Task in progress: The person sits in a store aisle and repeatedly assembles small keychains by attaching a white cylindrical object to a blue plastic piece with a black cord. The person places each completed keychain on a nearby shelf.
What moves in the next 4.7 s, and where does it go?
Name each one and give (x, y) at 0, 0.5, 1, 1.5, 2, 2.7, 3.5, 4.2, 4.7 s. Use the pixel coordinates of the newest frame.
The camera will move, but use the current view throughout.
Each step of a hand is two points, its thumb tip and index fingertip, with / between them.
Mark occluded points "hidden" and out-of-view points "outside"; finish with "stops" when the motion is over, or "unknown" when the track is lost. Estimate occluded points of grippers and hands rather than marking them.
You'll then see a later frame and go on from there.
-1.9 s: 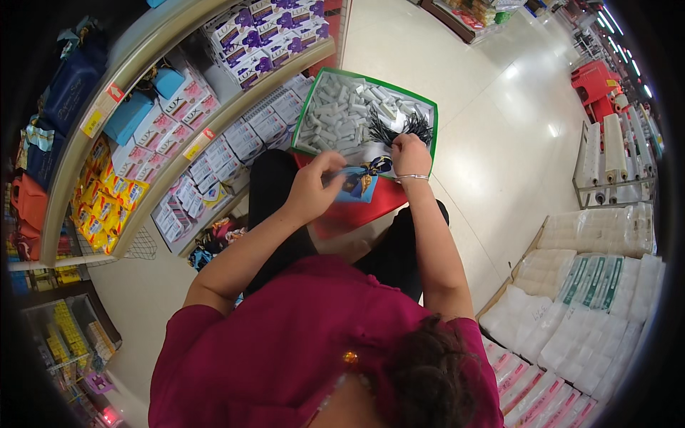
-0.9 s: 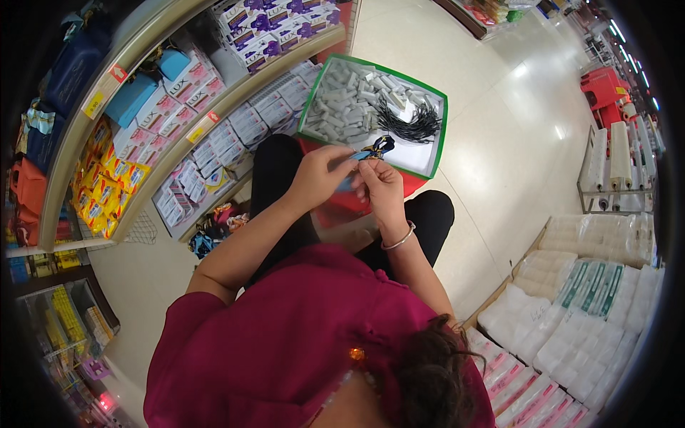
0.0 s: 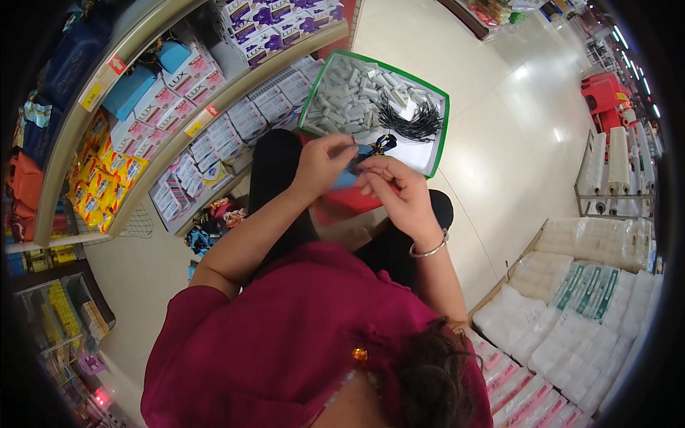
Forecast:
thin black cord loop: (359, 166) (362, 142) (366, 139) (356, 147) (360, 141) (362, 140) (366, 141) (359, 142) (359, 135)
right hand: (375, 171)/(362, 163) (375, 143)/(372, 139) (376, 133)/(376, 123) (357, 160)/(356, 153) (367, 135)/(367, 133) (370, 135)/(365, 130) (373, 135)/(369, 132) (360, 161)/(360, 153) (357, 147)/(359, 148)

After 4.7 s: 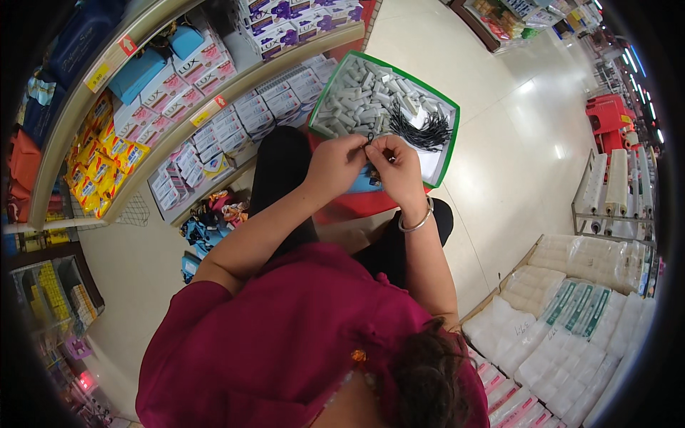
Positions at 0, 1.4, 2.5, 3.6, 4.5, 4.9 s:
white cylindrical tag: hidden (384, 107) (381, 138) stops
right hand: (367, 152)/(369, 153) (386, 117)/(389, 110) (388, 140)/(380, 133) stops

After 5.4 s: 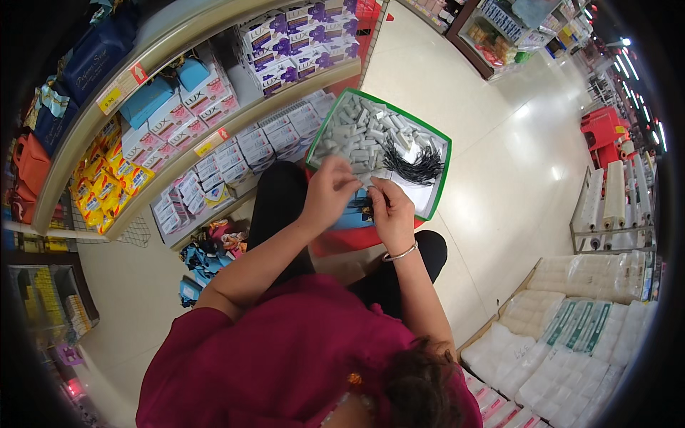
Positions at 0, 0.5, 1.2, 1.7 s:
small blue box with dark ribbon: (354, 213) (363, 209) (216, 237) hidden
left hand: (358, 184)/(348, 173) (365, 205)/(364, 177) (223, 240)/(217, 241) (194, 281)/(188, 287)
right hand: (374, 188)/(374, 178) (405, 197)/(401, 189) (348, 205)/(341, 204) (346, 218)/(339, 217)

